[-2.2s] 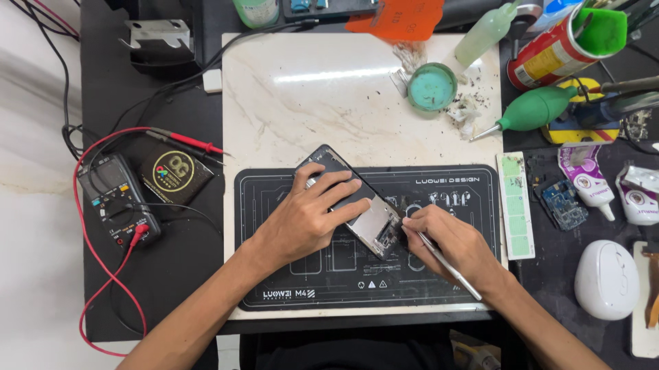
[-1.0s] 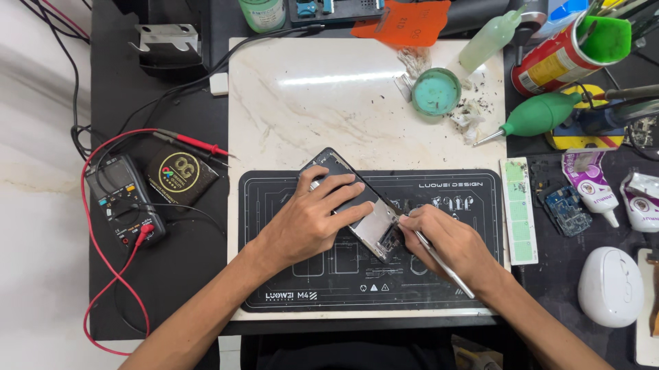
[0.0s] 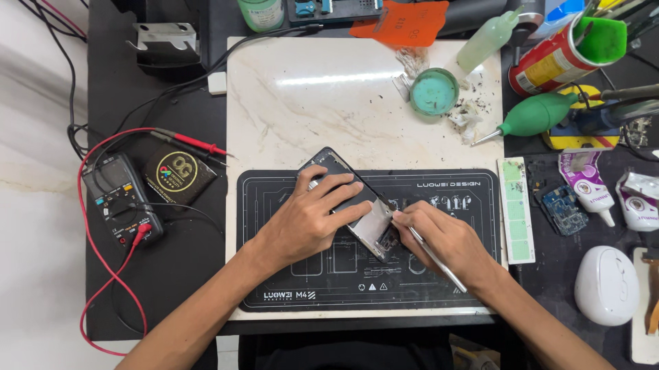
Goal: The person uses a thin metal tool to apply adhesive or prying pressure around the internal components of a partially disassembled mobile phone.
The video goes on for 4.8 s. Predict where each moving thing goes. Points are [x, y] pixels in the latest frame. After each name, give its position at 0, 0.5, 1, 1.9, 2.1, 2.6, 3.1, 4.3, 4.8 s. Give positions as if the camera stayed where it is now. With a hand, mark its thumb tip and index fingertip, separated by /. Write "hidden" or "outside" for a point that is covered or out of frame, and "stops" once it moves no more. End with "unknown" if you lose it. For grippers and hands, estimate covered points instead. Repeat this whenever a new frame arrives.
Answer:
partially disassembled phone: [350, 203] [351, 205] [358, 201] [357, 202] [353, 204] [355, 206] [356, 202] [358, 218] [368, 249]
thin metal blade tool: [424, 246] [429, 254] [438, 216] [425, 214] [461, 188] [500, 154] [483, 252] [454, 276] [449, 272]
left hand: [339, 214]/[367, 207] [338, 215]/[367, 207] [358, 220]/[378, 213] [357, 222]/[376, 211] [352, 216]/[372, 203] [344, 211]/[370, 195] [353, 214]/[378, 206] [360, 230]/[404, 207] [366, 262]/[384, 217]
right hand: [402, 231]/[401, 217] [402, 233]/[402, 220] [396, 216]/[398, 194] [403, 198]/[408, 191] [439, 155]/[448, 157] [480, 131]/[479, 124] [452, 227]/[459, 212] [426, 251]/[433, 239] [424, 254]/[432, 238]

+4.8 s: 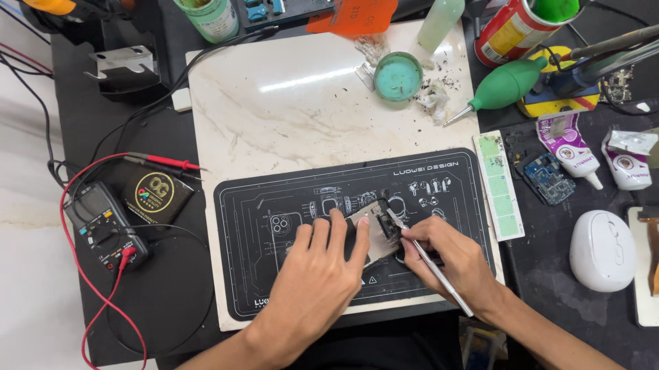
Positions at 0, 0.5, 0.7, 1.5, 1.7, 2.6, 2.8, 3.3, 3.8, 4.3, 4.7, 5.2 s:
thin metal blade tool: [429, 263] [435, 267] [430, 268] [429, 272] [427, 268] [438, 279] [436, 279] [433, 266] [438, 266] [441, 264] [442, 265] [437, 260]
left hand: [345, 263]/[357, 216] [352, 267]/[359, 216] [354, 267]/[361, 218] [359, 277]/[360, 226] [360, 275]/[361, 224] [359, 279]/[363, 225] [360, 278]/[362, 226] [362, 275]/[363, 224] [366, 264]/[350, 211] stops
right hand: [404, 247]/[409, 231] [408, 245]/[416, 232] [405, 246]/[410, 231] [405, 250]/[407, 233] [406, 250]/[409, 234] [414, 256]/[415, 241] [411, 256]/[413, 240] [412, 246]/[414, 230] [411, 250]/[412, 235] [414, 246]/[418, 238] [415, 247]/[424, 241] [411, 247]/[418, 236]

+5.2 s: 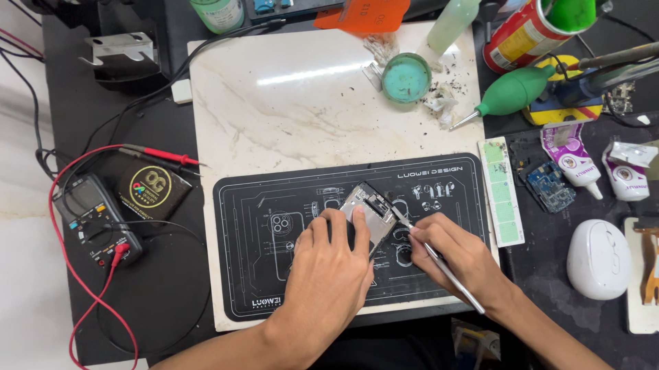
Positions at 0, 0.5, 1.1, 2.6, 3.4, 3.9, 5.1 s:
thin metal blade tool: [438, 261] [444, 266] [441, 267] [437, 261] [436, 258] [439, 259] [424, 249]
right hand: [412, 247]/[419, 236] [415, 250]/[421, 239] [414, 252]/[421, 240] [411, 241]/[420, 236] [408, 241]/[417, 231] [408, 243]/[416, 233] [399, 235]/[408, 226]

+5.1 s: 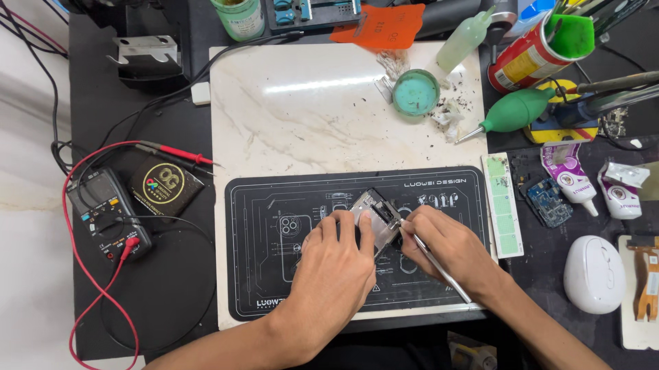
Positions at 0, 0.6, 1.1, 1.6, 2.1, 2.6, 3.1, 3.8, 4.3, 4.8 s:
right hand: [404, 241]/[415, 232] [403, 240]/[412, 231] [399, 239]/[409, 231] [399, 237]/[407, 229] [397, 237]/[405, 226] [396, 236]/[405, 227] [395, 233]/[403, 225] [394, 227]/[401, 218] [396, 231]/[406, 226] [400, 232]/[412, 226]

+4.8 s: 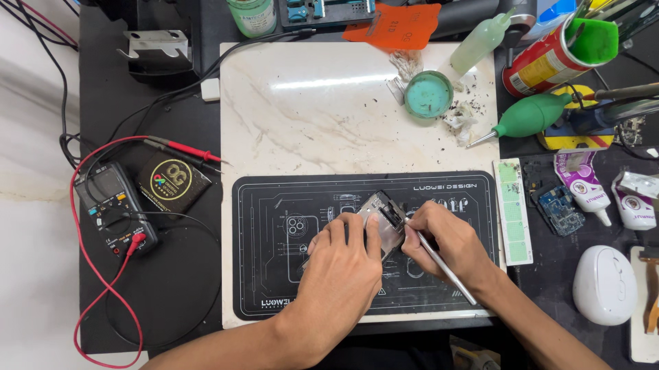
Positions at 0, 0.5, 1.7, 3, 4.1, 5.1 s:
thin metal blade tool: [436, 258] [434, 260] [428, 258] [428, 252] [434, 254] [427, 248]
right hand: [406, 234]/[418, 228] [403, 239]/[412, 230] [407, 240]/[411, 227] [400, 233]/[404, 220] stops

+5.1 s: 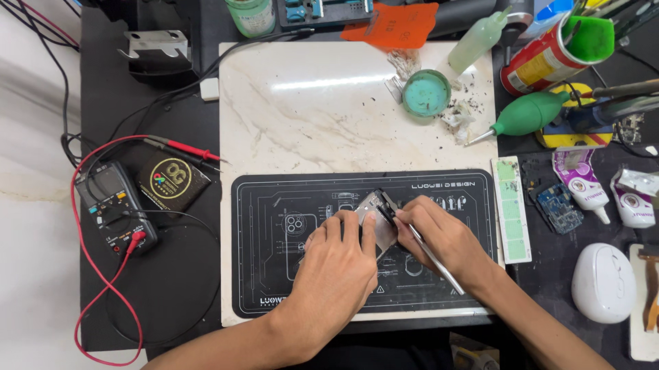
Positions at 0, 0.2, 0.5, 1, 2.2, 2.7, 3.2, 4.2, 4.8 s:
partially disassembled phone: [354, 242] [353, 243] [353, 242] [350, 242] [340, 239] [335, 235] [334, 237] [356, 239] [354, 239]
thin metal blade tool: [424, 247] [427, 249] [426, 246] [429, 246] [424, 239] [431, 239] [444, 220] [432, 227] [427, 221]
left hand: [365, 272]/[360, 216] [366, 271]/[359, 214] [365, 273]/[359, 215] [366, 273]/[361, 213] [357, 273]/[357, 212] [344, 272]/[359, 208] [345, 266]/[358, 206] [357, 255]/[376, 219] [354, 254]/[376, 217]
right hand: [400, 228]/[404, 218] [398, 229]/[405, 219] [398, 229]/[403, 217] [398, 223]/[405, 215] [394, 219]/[400, 212] [399, 220]/[407, 215] [411, 204]/[407, 189] [406, 202]/[410, 195] [407, 204]/[413, 196]

